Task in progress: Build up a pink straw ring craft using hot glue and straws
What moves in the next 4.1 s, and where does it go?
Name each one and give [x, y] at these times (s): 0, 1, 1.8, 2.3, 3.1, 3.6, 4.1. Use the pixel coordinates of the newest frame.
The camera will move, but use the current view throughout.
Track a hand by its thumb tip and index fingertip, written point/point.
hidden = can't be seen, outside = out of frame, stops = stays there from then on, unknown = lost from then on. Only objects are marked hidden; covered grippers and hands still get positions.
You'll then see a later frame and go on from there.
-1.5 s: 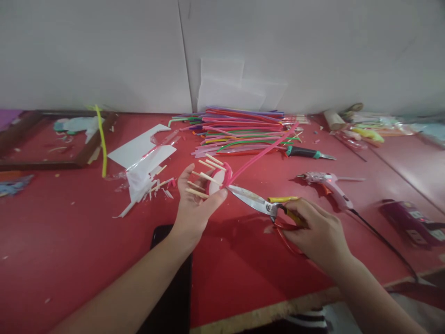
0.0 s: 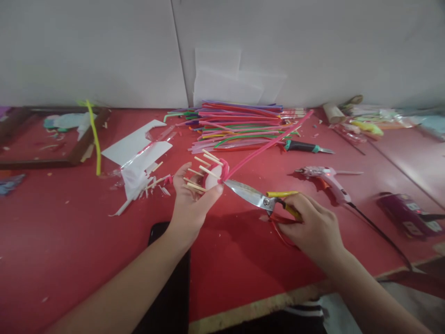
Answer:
scissors with yellow and red handles: [268, 203] [266, 205] [266, 201] [264, 200] [269, 198] [266, 209] [262, 211]
long pink straw: [268, 148] [253, 164] [245, 156] [242, 156] [246, 172] [249, 183] [249, 183]
left hand: [219, 184]/[193, 164] [219, 184]/[193, 166] [219, 184]/[191, 167] [217, 183]/[190, 167] [216, 180]/[186, 165] [219, 186]/[194, 162] [222, 190]/[206, 159]
right hand: [275, 208]/[282, 210] [265, 215]/[291, 221] [265, 209]/[285, 212] [263, 208]/[280, 213] [262, 205]/[283, 213] [283, 219]/[275, 208] [250, 179]/[245, 182]

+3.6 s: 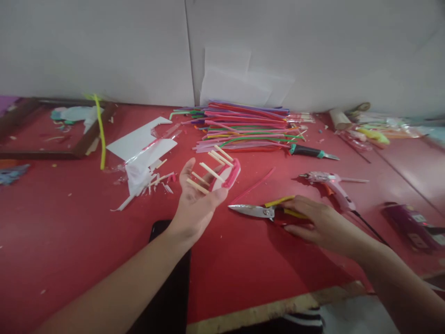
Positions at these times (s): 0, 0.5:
left hand: [225, 186]/[199, 160] [228, 190]/[211, 158]
right hand: [286, 223]/[278, 212] [254, 181]/[248, 183]

